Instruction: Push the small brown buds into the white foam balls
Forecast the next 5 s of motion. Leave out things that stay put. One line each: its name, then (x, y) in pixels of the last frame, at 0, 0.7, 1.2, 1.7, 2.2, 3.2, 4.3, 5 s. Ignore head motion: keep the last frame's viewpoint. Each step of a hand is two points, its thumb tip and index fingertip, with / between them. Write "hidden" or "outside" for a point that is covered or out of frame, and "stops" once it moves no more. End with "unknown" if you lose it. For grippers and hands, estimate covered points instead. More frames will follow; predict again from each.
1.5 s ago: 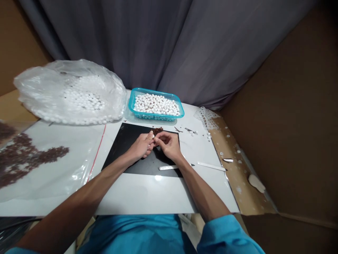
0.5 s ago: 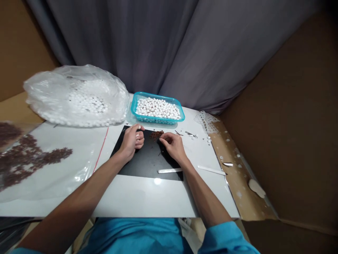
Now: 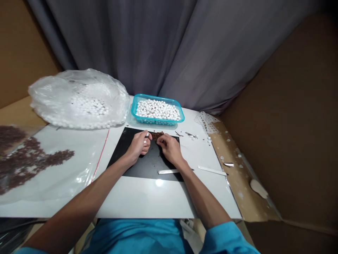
white foam ball: (147, 134) (150, 137) (152, 140) (151, 140) hidden hidden hidden hidden
white foam ball: hidden hidden hidden hidden hidden (142, 120) (152, 138) (157, 139)
left hand: (152, 132)/(151, 138) (156, 136)/(154, 140) (160, 137)/(156, 144) (159, 138)/(155, 144) (153, 136)/(153, 139) (148, 120)/(151, 111) (155, 131)/(152, 142) (158, 132)/(155, 146)
right hand: (160, 142)/(158, 143) (160, 139)/(161, 138) (160, 140)/(160, 133) (160, 141)/(159, 134) (161, 139)/(161, 137) (163, 138)/(161, 136) (161, 140)/(160, 139) (161, 139)/(160, 141)

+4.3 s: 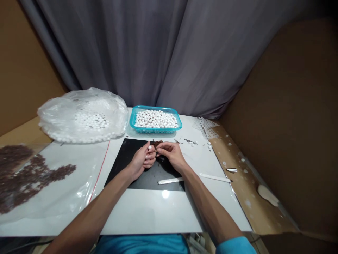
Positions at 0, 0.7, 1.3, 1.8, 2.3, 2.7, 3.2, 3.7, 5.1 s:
white foam ball: hidden hidden hidden hidden hidden hidden hidden (140, 150) (148, 147)
left hand: (152, 140)/(150, 151) (155, 141)/(153, 155) (155, 143)/(151, 157) (156, 143)/(151, 157) (155, 143)/(150, 157) (156, 142)/(151, 156) (144, 153)/(142, 148) (142, 148)/(140, 144) (153, 141)/(150, 150)
right hand: (158, 149)/(157, 148) (158, 147)/(158, 149) (157, 150)/(158, 152) (156, 151)/(157, 153) (154, 151)/(155, 152) (154, 150)/(155, 152) (164, 123)/(166, 125) (161, 138)/(160, 139) (160, 149)/(160, 148)

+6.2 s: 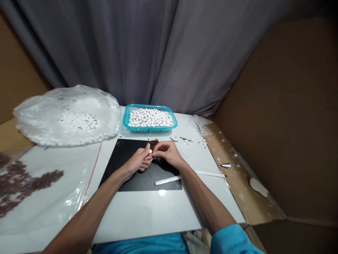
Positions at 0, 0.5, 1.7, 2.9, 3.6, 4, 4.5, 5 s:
white foam ball: (151, 152) (152, 154) (154, 143) hidden hidden hidden hidden hidden
white foam ball: hidden hidden (149, 162) hidden (136, 143) (143, 146) (145, 150) (147, 150)
left hand: (152, 142)/(145, 158) (153, 145)/(146, 161) (146, 141)/(152, 161) (133, 142)/(130, 141) (136, 135)/(142, 144) (143, 137)/(145, 150) (145, 139)/(145, 154) (145, 141)/(146, 155)
right hand: (153, 153)/(154, 152) (152, 156)/(155, 153) (155, 145)/(155, 142) (170, 125)/(169, 121) (155, 146)/(154, 148) (152, 148)/(152, 149) (149, 150)/(149, 152) (149, 150)/(149, 152)

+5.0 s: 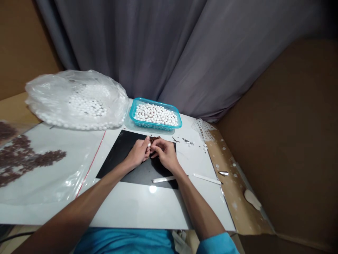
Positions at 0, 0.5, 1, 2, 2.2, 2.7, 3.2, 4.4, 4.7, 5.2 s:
white foam ball: (149, 145) (149, 145) (149, 146) (150, 148) (150, 148) hidden hidden (153, 141) (156, 142) (156, 143)
left hand: (149, 135)/(148, 149) (151, 136)/(148, 149) (151, 137)/(148, 150) (151, 139)/(148, 152) (152, 139)/(149, 153) (152, 139)/(148, 154) (152, 139)/(149, 153) (154, 137)/(154, 146) (156, 138)/(156, 146) (160, 142)/(158, 147)
right hand: (153, 146)/(152, 148) (151, 146)/(152, 148) (151, 147)/(151, 149) (150, 147)/(151, 149) (150, 147)/(151, 149) (150, 147)/(151, 149) (150, 147)/(151, 149) (156, 142)/(154, 141) (156, 143)/(153, 140) (158, 144)/(156, 142)

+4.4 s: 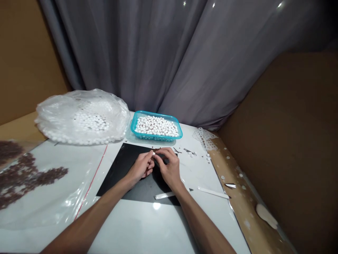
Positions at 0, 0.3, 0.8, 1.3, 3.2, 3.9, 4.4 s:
left hand: (155, 149)/(155, 159) (157, 150)/(157, 159) (161, 155)/(160, 160) (160, 156)/(161, 160) (109, 119)/(114, 116) (111, 124)/(109, 122) (110, 124)/(108, 122)
right hand: (157, 155)/(155, 154) (157, 156)/(154, 153) (159, 157)/(158, 154) (159, 156)/(157, 155) (168, 119)/(168, 115) (173, 157)/(169, 157) (174, 154)/(170, 155)

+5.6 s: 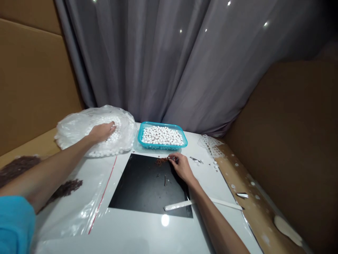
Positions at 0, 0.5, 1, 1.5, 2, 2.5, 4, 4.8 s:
handful of white foam balls: (112, 127) (106, 120) (122, 155) (151, 179) (154, 183) (153, 185) stops
small brown bud: hidden hidden hidden (169, 165) (168, 171) (167, 176) stops
left hand: (116, 127)/(114, 127) (113, 115)/(113, 121) (138, 138)/(135, 148) (162, 158)/(160, 170) (165, 162)/(160, 177) (164, 167)/(155, 184) (166, 165)/(158, 180) (167, 166)/(159, 182)
right hand: (171, 159)/(169, 158) (173, 160)/(171, 160) (172, 160)/(170, 160) (170, 166)/(172, 165) (170, 172)/(169, 169) (169, 178)/(169, 176) stops

